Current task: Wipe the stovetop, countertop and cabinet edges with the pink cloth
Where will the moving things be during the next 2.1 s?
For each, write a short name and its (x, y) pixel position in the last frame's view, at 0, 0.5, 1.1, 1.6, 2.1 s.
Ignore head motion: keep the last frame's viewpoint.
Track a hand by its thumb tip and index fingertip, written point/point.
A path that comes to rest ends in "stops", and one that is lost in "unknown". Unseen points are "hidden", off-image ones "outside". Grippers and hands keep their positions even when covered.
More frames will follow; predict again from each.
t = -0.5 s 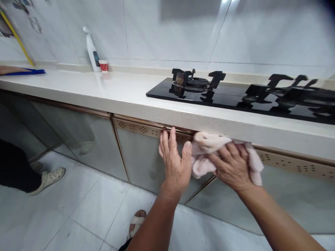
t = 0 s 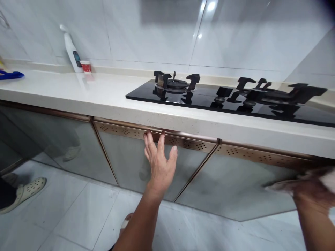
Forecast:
pink cloth: (205, 157) (209, 164) (164, 144) (133, 156) (171, 170)
left hand: (173, 148)/(164, 134) (169, 150)/(164, 135) (150, 154)/(136, 145) (125, 155)/(116, 155) (154, 159)/(149, 160)

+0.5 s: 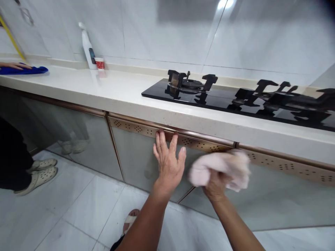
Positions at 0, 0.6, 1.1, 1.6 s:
pink cloth: (220, 167) (175, 143) (143, 153) (180, 170)
left hand: (181, 149)/(177, 135) (161, 152)/(147, 142) (134, 152)/(126, 151) (163, 157)/(157, 159)
right hand: (205, 165)/(210, 163) (165, 152)/(156, 143) (133, 160)/(121, 152) unknown

